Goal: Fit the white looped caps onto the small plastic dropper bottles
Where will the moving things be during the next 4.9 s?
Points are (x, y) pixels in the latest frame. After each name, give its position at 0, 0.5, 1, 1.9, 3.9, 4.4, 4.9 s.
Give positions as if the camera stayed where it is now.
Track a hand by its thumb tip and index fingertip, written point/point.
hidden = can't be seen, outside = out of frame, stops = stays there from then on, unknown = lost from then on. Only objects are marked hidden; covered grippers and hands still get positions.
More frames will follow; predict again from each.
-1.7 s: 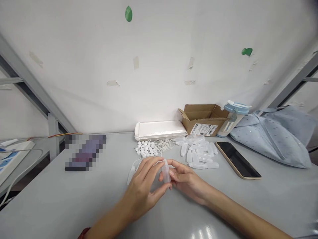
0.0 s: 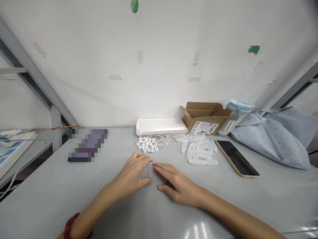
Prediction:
left hand: (148, 177)/(155, 163) (146, 175)/(155, 161) (146, 176)/(155, 162) (134, 169)/(137, 155) unknown

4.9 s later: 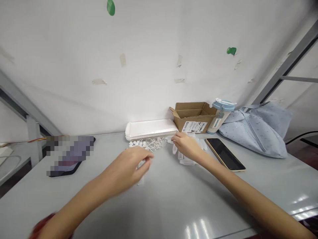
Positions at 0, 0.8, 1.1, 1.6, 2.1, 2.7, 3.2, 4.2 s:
small translucent dropper bottle: hidden (168, 138) (163, 150) (152, 165) (154, 168) (153, 167) (155, 169) (144, 176)
white looped cap: hidden hidden (152, 143) (146, 159) (149, 162) (151, 162) (154, 160) (144, 167)
left hand: (150, 161)/(152, 160) (156, 137)/(158, 142) (153, 143)/(155, 145) (147, 160)/(149, 163) (149, 162)/(152, 163) (151, 163)/(156, 169) (151, 168)/(154, 158) (142, 182)/(149, 169)
right hand: (175, 143)/(173, 145) (174, 141)/(170, 140) (164, 154)/(161, 149) (156, 173)/(153, 160) (157, 172)/(151, 163) (155, 173)/(152, 163) (155, 167)/(155, 163) (154, 179)/(148, 172)

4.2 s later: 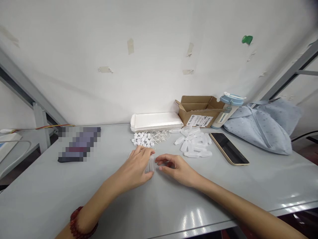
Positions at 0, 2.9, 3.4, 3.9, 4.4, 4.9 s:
small translucent dropper bottle: hidden hidden hidden hidden (178, 141) (163, 153)
white looped cap: hidden (153, 135) (145, 133) (142, 141) (161, 159) (155, 151)
left hand: (150, 170)/(156, 158) (151, 136)/(154, 139) (144, 133)/(145, 136) (141, 144)/(143, 145) (158, 163)/(161, 168) (154, 154)/(156, 156)

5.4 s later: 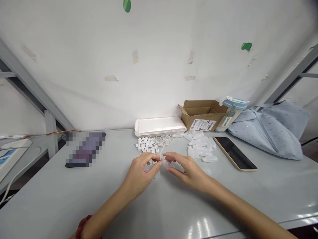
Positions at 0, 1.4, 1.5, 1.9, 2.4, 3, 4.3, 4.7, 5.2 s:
small translucent dropper bottle: (165, 163) (164, 167) (163, 168) stops
left hand: (160, 161)/(162, 163) (166, 175)/(167, 165) (164, 175)/(166, 164) (162, 176)/(163, 160) (158, 176)/(160, 161) (158, 177)/(159, 158) (140, 183)/(137, 159) (139, 181)/(138, 161) (137, 181)/(141, 152)
right hand: (169, 168)/(162, 156) (164, 166)/(164, 165) (164, 166)/(164, 166) (165, 178)/(161, 164) (165, 178)/(161, 163) (162, 178)/(160, 163) (151, 181)/(154, 156) stops

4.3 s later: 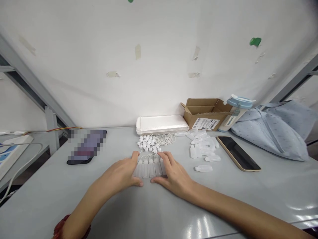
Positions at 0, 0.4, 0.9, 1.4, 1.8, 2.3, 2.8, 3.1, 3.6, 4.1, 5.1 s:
small translucent dropper bottle: (204, 169) (204, 169) (204, 169) (203, 168) (202, 168) (187, 159) (184, 156) (182, 156) (180, 157) (173, 157) (170, 158)
white looped cap: hidden hidden hidden hidden hidden hidden (159, 134) (159, 137) (159, 142) (159, 150) (161, 151)
left hand: (142, 182)/(139, 158) (141, 180)/(140, 160) (139, 180)/(143, 151) (139, 177)/(138, 146) (148, 152)/(148, 152) (156, 142)/(156, 148) (154, 134)/(154, 140) (152, 132)/(152, 138) (152, 129)/(152, 135) (156, 150)/(156, 156) (157, 150)/(157, 158)
right hand: (153, 181)/(156, 155) (152, 178)/(156, 153) (152, 179)/(155, 154) (168, 175)/(166, 151) (204, 168)/(200, 162) (191, 163)/(189, 162) (182, 159)/(181, 155) (180, 159)/(179, 154) (179, 160)/(177, 154) (174, 164)/(170, 149) (173, 166)/(169, 151)

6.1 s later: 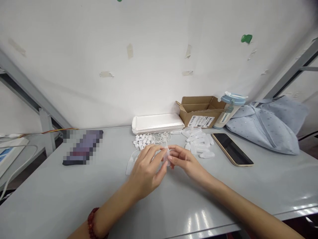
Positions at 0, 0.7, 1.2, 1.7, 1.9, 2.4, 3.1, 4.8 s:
small translucent dropper bottle: (167, 157) (166, 160) (167, 163) stops
white looped cap: (167, 149) (167, 153) (165, 156) (163, 157) stops
left hand: (164, 162)/(171, 152) (163, 164)/(169, 152) (167, 171)/(167, 155) (168, 174)/(167, 158) stops
right hand: (167, 158)/(163, 151) (166, 158)/(164, 152) (167, 159)/(164, 162) (168, 161)/(163, 157) (168, 161)/(163, 157) (167, 161)/(163, 157) (168, 160)/(164, 154) (179, 146)/(177, 143)

